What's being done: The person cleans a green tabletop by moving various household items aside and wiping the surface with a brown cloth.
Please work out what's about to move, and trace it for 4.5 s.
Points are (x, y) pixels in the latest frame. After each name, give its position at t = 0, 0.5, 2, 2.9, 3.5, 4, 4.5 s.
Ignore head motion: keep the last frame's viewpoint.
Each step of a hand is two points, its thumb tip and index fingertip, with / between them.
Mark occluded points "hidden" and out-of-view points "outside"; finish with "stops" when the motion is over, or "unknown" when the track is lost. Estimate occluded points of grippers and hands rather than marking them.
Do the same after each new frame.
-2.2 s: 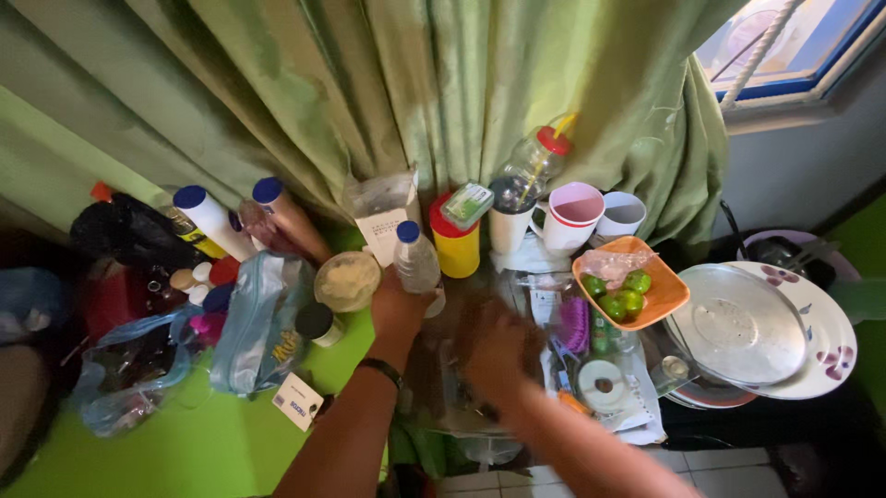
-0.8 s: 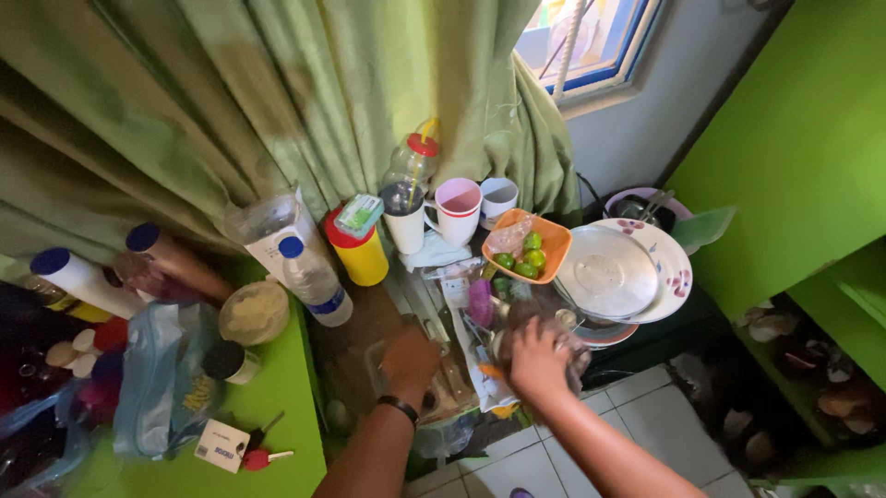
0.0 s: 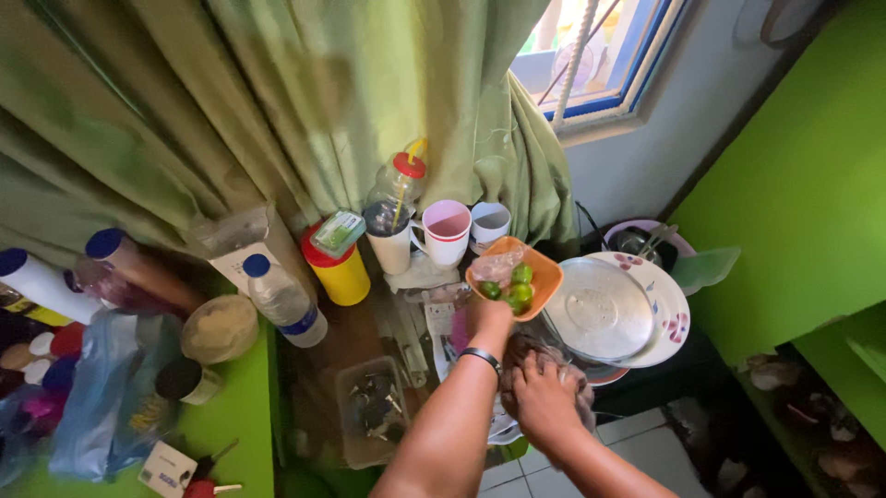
brown cloth: (548, 380) (511, 373) (399, 341) stops
clear rectangular box of small items: (374, 411) (374, 411) (349, 429) (361, 456) (343, 429) (290, 424) (290, 424)
keys with white tag: (184, 474) (184, 474) (327, 394) (376, 430) (351, 408) stops
small jar with black lid: (188, 382) (188, 382) (188, 382) (188, 382) (188, 382) (175, 374) (145, 352)
left hand: (504, 298)/(492, 297) (423, 315)/(420, 331) (306, 400)/(313, 407) (353, 436)/(364, 439) (302, 425)/(302, 434) (168, 391)/(145, 357) (150, 369)/(98, 349)
right hand: (520, 395)/(522, 368) (481, 388)/(489, 360) (386, 477)/(383, 461) outside/(406, 485) outside/(363, 466) (305, 478)/(310, 474) (245, 329)/(255, 347)

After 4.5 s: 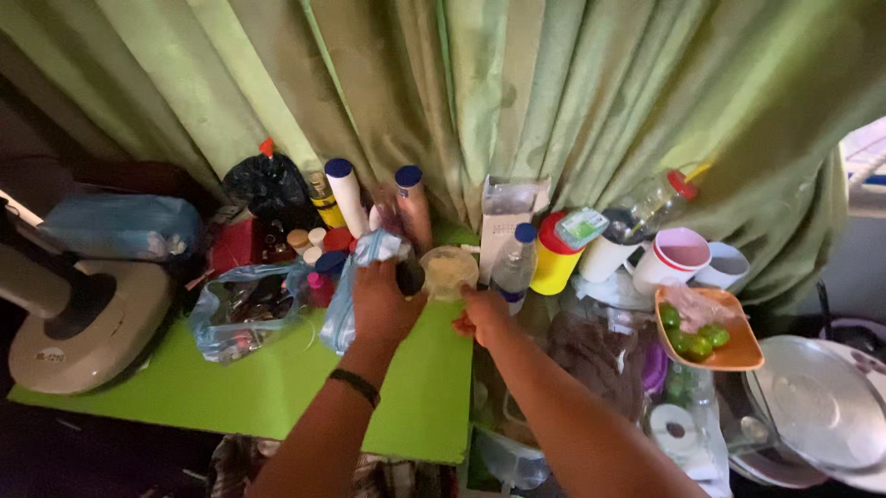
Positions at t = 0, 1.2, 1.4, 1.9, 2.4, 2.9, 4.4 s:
brown cloth: (598, 353) (598, 353) (598, 353) (598, 353) (565, 330) (564, 344) (450, 258)
small jar with black lid: (408, 277) (435, 319) (435, 319) (435, 319) (367, 357) (264, 351) (190, 390)
round translucent plastic bowl: (448, 273) (452, 322) (446, 326) (426, 360) (364, 390) (275, 376) hidden
small white tube: hidden hidden hidden (440, 346) (356, 401) (273, 385) hidden
left hand: (425, 294)/(399, 263) (430, 343)/(412, 345) (425, 366)/(417, 360) (401, 388)/(396, 389) (322, 412)/(322, 402) (262, 408)/(246, 405) (418, 216)/(393, 192)
right hand: (463, 286)/(462, 305) (452, 264)/(450, 256) (457, 277)/(453, 264) (442, 326)/(447, 326) (533, 329)/(544, 332) (523, 347)/(538, 348) (424, 274)/(434, 248)

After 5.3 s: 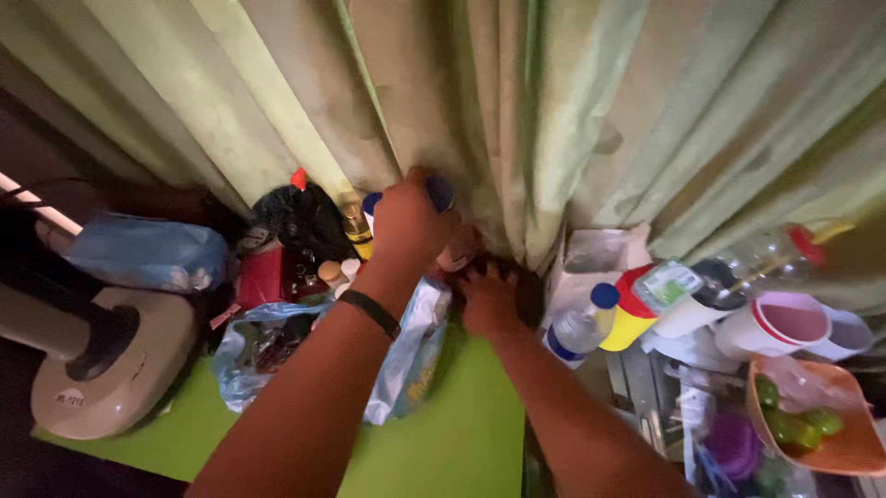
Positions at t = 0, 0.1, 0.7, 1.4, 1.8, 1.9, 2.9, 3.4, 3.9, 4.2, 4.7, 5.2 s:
brown cloth: (498, 288) (497, 308) (485, 406) (477, 386) (461, 355) (436, 346) (441, 462) (465, 423) (483, 366) (486, 309) (476, 375) (441, 456)
peach lotion bottle with blue cap: (448, 224) (446, 234) (460, 261) (445, 258) (445, 258) (445, 258) (445, 258) (456, 260) (438, 253) (436, 253) (429, 243) (429, 243)
light blue zippered pouch: (411, 353) (411, 353) (411, 353) (339, 415) (325, 463) (326, 468) (330, 375) (356, 374) (384, 373) (384, 373) (359, 373) (407, 350)
left hand: (451, 210)/(429, 176) (455, 223)/(430, 193) (469, 254)/(439, 204) (387, 434)/(394, 381) (366, 489)/(385, 448) (360, 497)/(382, 458) (345, 340)/(343, 325) (449, 262)/(448, 236) (445, 236)/(440, 219) (443, 241)/(431, 214) (371, 374)/(347, 337) (405, 313)/(400, 310)
right hand: (466, 309)/(460, 281) (463, 330)/(465, 297) (449, 417)/(459, 364) (446, 408)/(447, 368) (429, 368)/(431, 321) (403, 353)/(405, 315) (403, 480)/(410, 438) (437, 453)/(433, 406) (446, 377)/(453, 342) (453, 316)/(458, 291) (433, 380)/(461, 339) (386, 483)/(420, 433)

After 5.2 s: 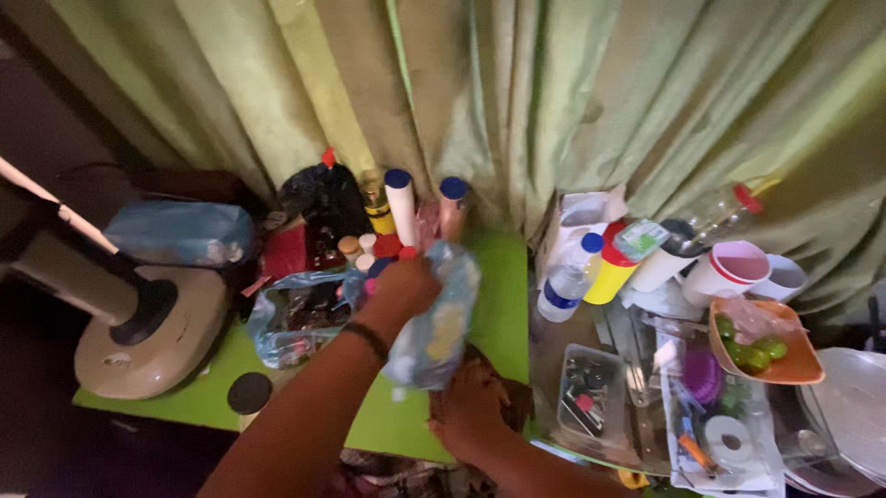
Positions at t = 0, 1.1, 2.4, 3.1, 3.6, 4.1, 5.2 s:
brown cloth: (479, 396) (501, 418) (443, 371) (457, 314) (452, 388) (449, 364) (431, 368)
small jar with black lid: (251, 397) (251, 397) (251, 397) (251, 397) (270, 389) (283, 384) (535, 320)
round translucent plastic bowl: (282, 415) (282, 415) (282, 415) (282, 415) (269, 417) (295, 395) (547, 339)
small white tube: (288, 421) (288, 421) (288, 421) (288, 421) (299, 411) (307, 404) (552, 349)
light blue zippered pouch: (433, 318) (496, 287) (514, 255) stops
left hand: (432, 284)/(426, 283) (510, 253)/(510, 235) (349, 280)/(340, 301) (398, 383)/(386, 367) (300, 406)/(272, 369) (277, 364)/(274, 362) (517, 355)/(509, 348)
right hand: (428, 429)/(452, 389) (429, 427)/(448, 372) (410, 409)/(407, 368) (419, 329)/(426, 295) (433, 426)/(420, 377) (400, 386)/(423, 351) (585, 341)/(579, 352)

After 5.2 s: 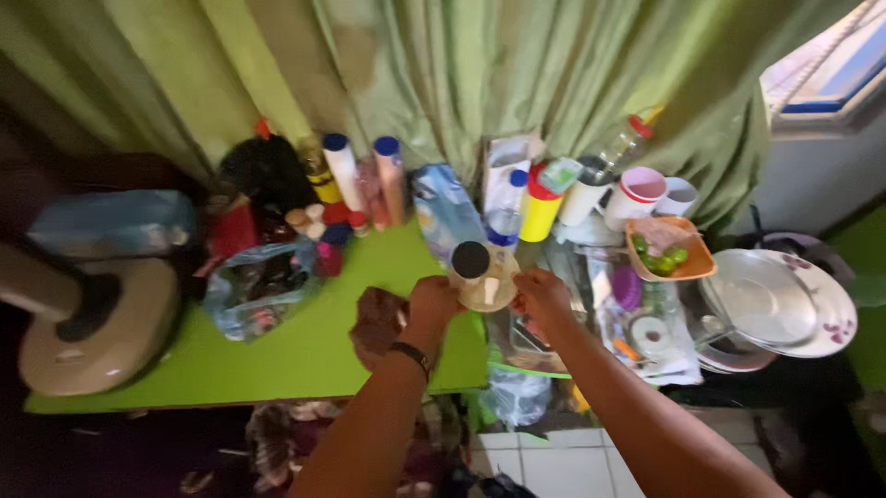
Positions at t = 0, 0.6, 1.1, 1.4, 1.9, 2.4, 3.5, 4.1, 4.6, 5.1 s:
brown cloth: (383, 329) (393, 327) (387, 338) (401, 322) (418, 301) (330, 345) (414, 328) stops
small jar with black lid: (472, 267) (521, 263) stops
round translucent plastic bowl: (485, 282) (535, 286) (522, 282) stops
small white tube: (490, 290) (528, 291) stops
left hand: (462, 304)/(455, 299) (441, 279)/(439, 279) (344, 321)/(337, 317) (305, 339)/(296, 326) (248, 356)/(247, 343) (270, 352)/(270, 347) (254, 357)/(242, 349) stops
right hand: (516, 278)/(513, 288) (551, 305)/(550, 305) (376, 355)/(374, 305) (377, 348)/(378, 307) (379, 313)/(404, 279) (285, 371)/(301, 330) (393, 354)/(394, 313) stops

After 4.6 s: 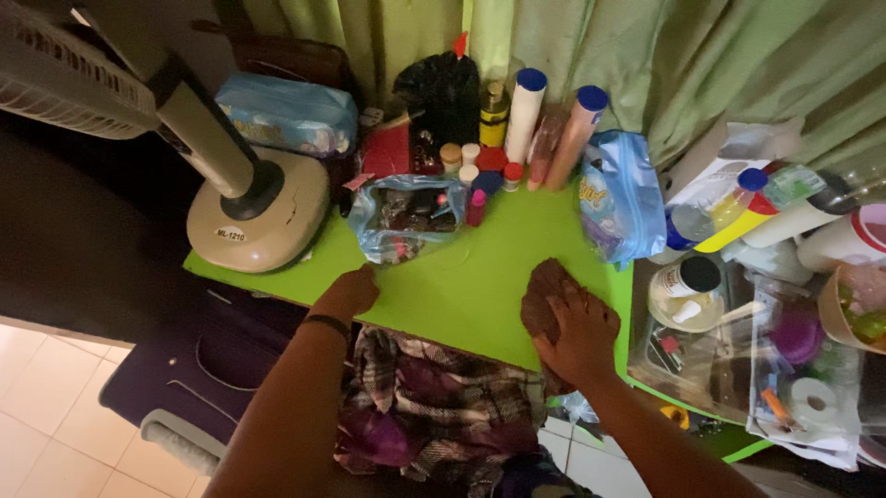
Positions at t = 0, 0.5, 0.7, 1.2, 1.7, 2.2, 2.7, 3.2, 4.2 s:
brown cloth: (562, 315) (563, 314) (564, 315) (438, 306) (329, 270) (460, 323) (570, 296) (497, 297) (487, 312)
open blue plastic bag of cosmetics: (407, 217) (407, 217) (407, 217) (407, 217) (407, 217) (407, 217) (407, 217) (407, 217) (407, 246)
left hand: (372, 288)/(364, 276) (376, 289)/(366, 276) (378, 285)/(369, 273) (394, 278)/(386, 267) (285, 273)/(286, 273) (383, 283)/(370, 268) (399, 288)/(372, 276) (399, 305)/(366, 274) (380, 236)/(362, 227)
right hand: (539, 338)/(552, 296) (540, 336)/(554, 295) (540, 334)/(551, 295) (418, 341)/(417, 300) (288, 283)/(308, 249) (442, 351)/(446, 305) (542, 295)/(559, 271) (470, 322)/(487, 290) (445, 262)/(451, 265)

